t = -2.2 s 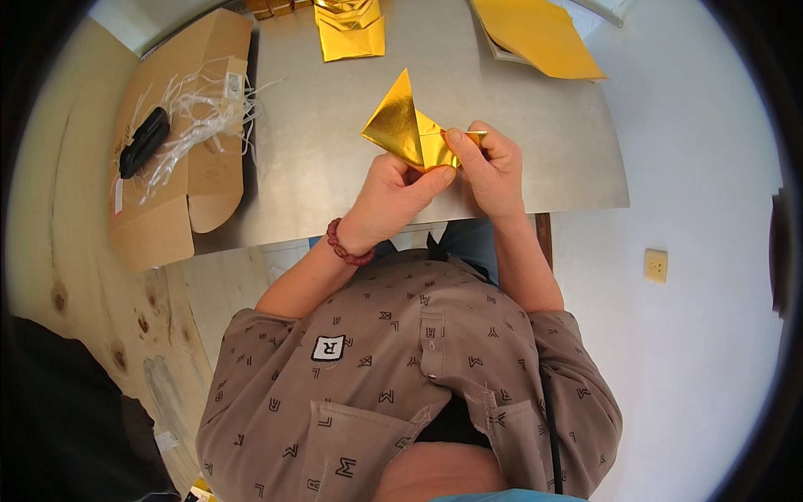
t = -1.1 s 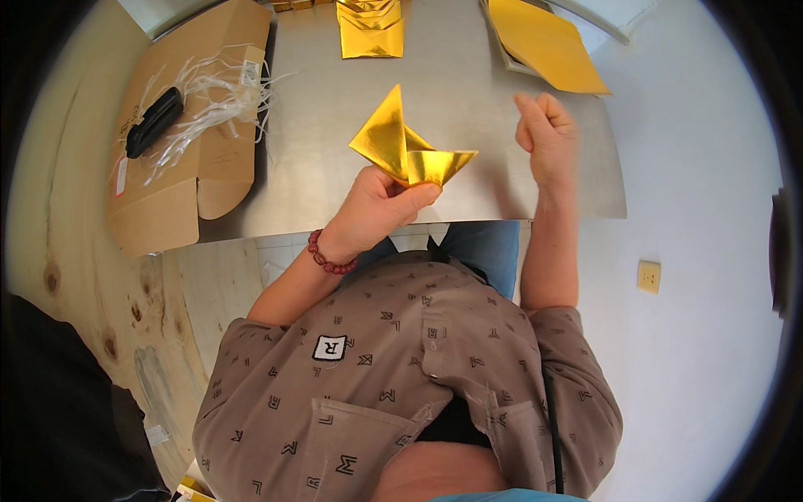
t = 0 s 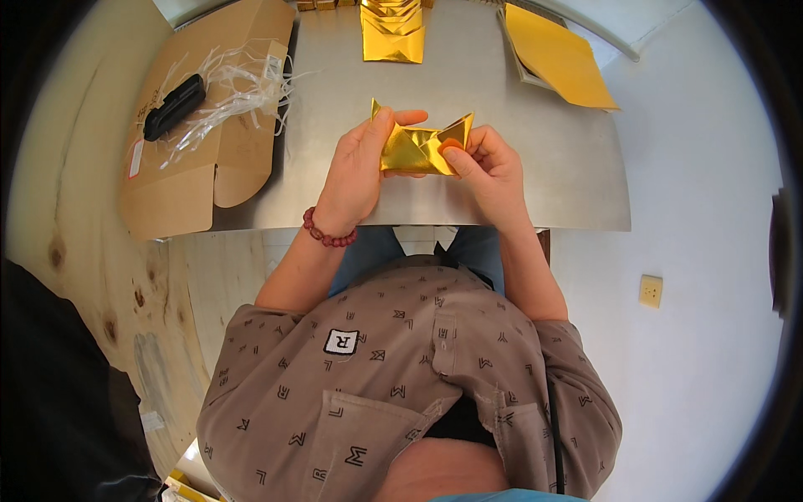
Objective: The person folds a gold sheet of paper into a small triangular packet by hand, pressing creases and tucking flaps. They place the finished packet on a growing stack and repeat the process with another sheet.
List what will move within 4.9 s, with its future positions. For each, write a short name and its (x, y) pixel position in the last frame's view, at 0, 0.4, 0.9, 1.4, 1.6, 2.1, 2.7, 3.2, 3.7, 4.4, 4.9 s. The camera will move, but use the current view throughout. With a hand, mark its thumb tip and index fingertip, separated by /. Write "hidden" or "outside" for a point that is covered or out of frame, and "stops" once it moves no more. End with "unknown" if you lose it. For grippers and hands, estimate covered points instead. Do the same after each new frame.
folded gold paper packet: (418, 148) (426, 131) (432, 133) (437, 139) (433, 147) (403, 106) (400, 83) (412, 84) (395, 58) (388, 44) (391, 42)
left hand: (380, 113)/(423, 120) (440, 158)/(449, 141) (455, 169)/(457, 154) (458, 182)/(458, 168) (454, 192)/(454, 180) (429, 138)/(432, 130) (384, 98)/(387, 80) (385, 90)/(383, 82) (373, 71)/(352, 60) (375, 59)/(356, 46) (366, 57)/(341, 43)
right hand: (448, 151)/(451, 152) (452, 140)/(464, 147) (451, 146)/(476, 167) (459, 142)/(475, 162) (465, 141)/(491, 166) (441, 125)/(442, 126) (439, 103)/(442, 101) (444, 86)/(449, 96) (421, 65)/(425, 50) (419, 55)/(431, 32) (533, 99)/(537, 80)

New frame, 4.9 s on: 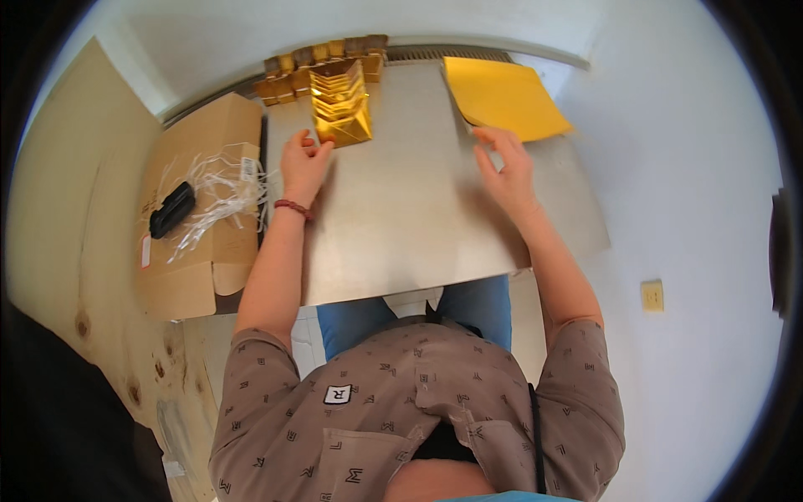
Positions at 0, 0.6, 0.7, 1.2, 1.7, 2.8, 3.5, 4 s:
gold foil paper sheet: (504, 98) (504, 98) (504, 98) (508, 97) (505, 97) (443, 159) (427, 219) (434, 229)
left hand: (331, 142)/(308, 131) (324, 146)/(316, 142) (325, 147)/(317, 143) (325, 147)/(321, 145) (326, 146)/(324, 144) (382, 177)/(349, 128) (414, 293)/(440, 262) (435, 253)/(425, 247)
right hand: (481, 151)/(480, 131) (511, 136)/(509, 125) (510, 135)/(508, 126) (508, 134)/(512, 134) (509, 129)/(512, 129) (513, 161)/(509, 152) (440, 149)/(439, 144) (492, 197)/(477, 181)

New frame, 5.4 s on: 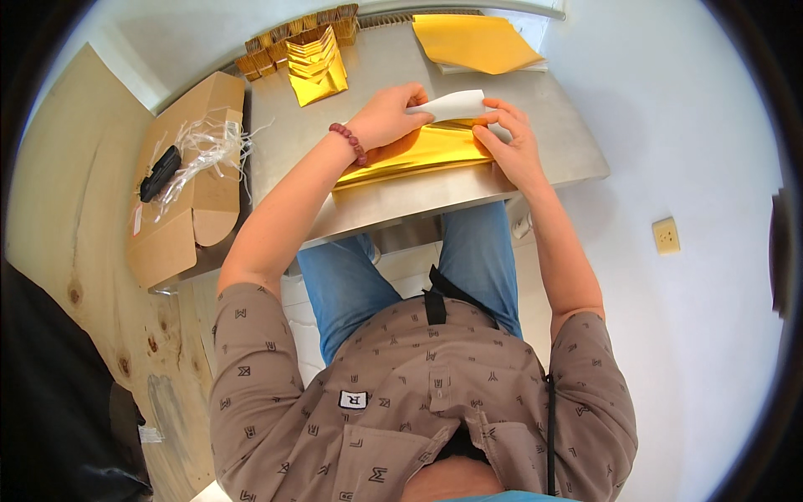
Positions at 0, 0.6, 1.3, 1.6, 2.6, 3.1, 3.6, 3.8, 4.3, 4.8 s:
gold foil paper sheet: (420, 146) (410, 181) (422, 210) (421, 212) (422, 217) (423, 216) (421, 211) (424, 206) (429, 211) (422, 215)
left hand: (431, 118)/(422, 111) (442, 126)/(438, 86) (447, 156)/(437, 139) (450, 149)/(442, 140) (438, 152)/(438, 146) (440, 150)/(442, 143) (428, 134)/(426, 137) (412, 119)/(407, 125) (405, 112)/(398, 115) (410, 112)/(405, 115)
right hand: (476, 130)/(476, 122) (477, 129)/(479, 113) (473, 146)/(475, 141) (468, 153)/(470, 151) (467, 160)/(470, 161) (466, 159)/(469, 161) (465, 161)/(470, 159) (471, 154)/(476, 152) (491, 135)/(485, 140) (503, 133)/(493, 141)

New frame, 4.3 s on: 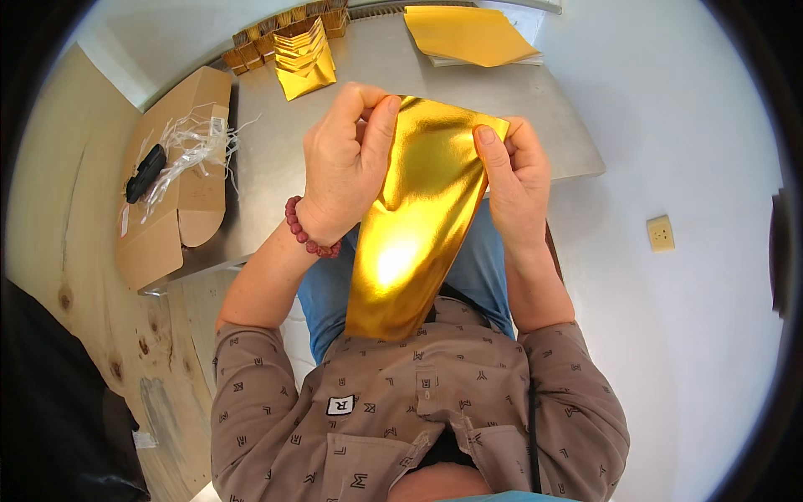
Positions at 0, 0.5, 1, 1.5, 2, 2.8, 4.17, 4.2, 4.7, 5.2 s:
gold foil paper sheet: (418, 210) (411, 214) (406, 220) (407, 215) (411, 199) (412, 140) (405, 145) (405, 144) (397, 155) (394, 149)
left hand: (393, 106)/(386, 109) (398, 107)/(393, 109) (431, 130)/(424, 122) (427, 141)/(417, 139) (412, 161)/(413, 151) (306, 154)/(303, 147) (301, 150)/(304, 149) (301, 150)/(304, 149) (316, 149)/(314, 155) (325, 139)/(318, 144)
right hand: (484, 131)/(478, 136) (497, 128)/(486, 137) (449, 132)/(449, 124) (452, 130)/(455, 128) (474, 98)/(473, 96) (546, 79)/(542, 75) (534, 86)/(527, 88) (534, 87)/(527, 88) (474, 105)/(473, 110) (463, 108)/(466, 109)

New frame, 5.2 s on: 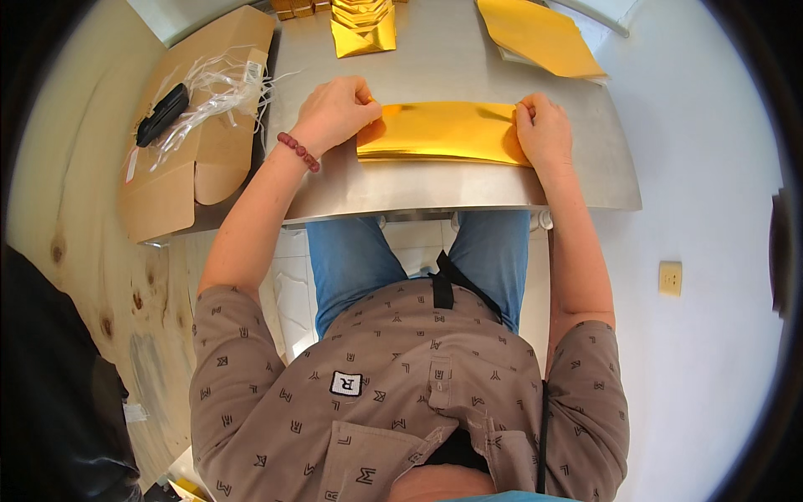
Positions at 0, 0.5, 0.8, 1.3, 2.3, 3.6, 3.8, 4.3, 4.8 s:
left hand: (373, 107)/(363, 111) (373, 115)/(361, 120) (374, 117)/(360, 117) (400, 101)/(384, 78) (493, 231)/(472, 159) (381, 221)/(384, 175) (378, 220)/(383, 174) (375, 219)/(381, 173) (383, 222)/(391, 168)
right hand: (521, 108)/(523, 110) (515, 112)/(518, 108) (499, 127)/(516, 118) (475, 158)/(518, 110) (478, 154)/(516, 109) (394, 217)/(408, 168) (446, 206)/(455, 167) (524, 195)/(537, 166) (494, 197)/(495, 157)

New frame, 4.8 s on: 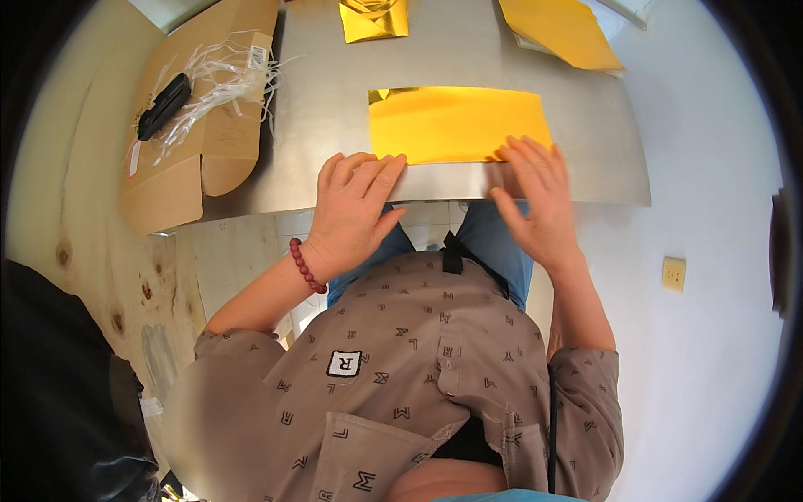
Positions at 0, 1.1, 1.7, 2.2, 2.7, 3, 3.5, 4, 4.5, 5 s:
gold foil paper sheet: (459, 124) (469, 122) (473, 113) (470, 119) (471, 120) (472, 121) (472, 122) (473, 118) (480, 115) (480, 114)
left hand: (394, 210)/(403, 158) (391, 183)/(404, 149) (397, 161)/(406, 132) (437, 207)/(448, 164) (427, 212)/(434, 162) (426, 214)/(434, 162) (427, 220)/(437, 159) (419, 223)/(425, 164) (415, 228)/(424, 160) (415, 227)/(419, 158)
right hand: (506, 189)/(508, 150) (470, 183)/(468, 169) (476, 135)/(478, 133) (475, 134)/(479, 131) (479, 131)/(484, 131) (480, 132)/(485, 131) (478, 129)/(486, 131) (477, 130)/(484, 130) (473, 130)/(480, 132) (470, 129)/(482, 133)

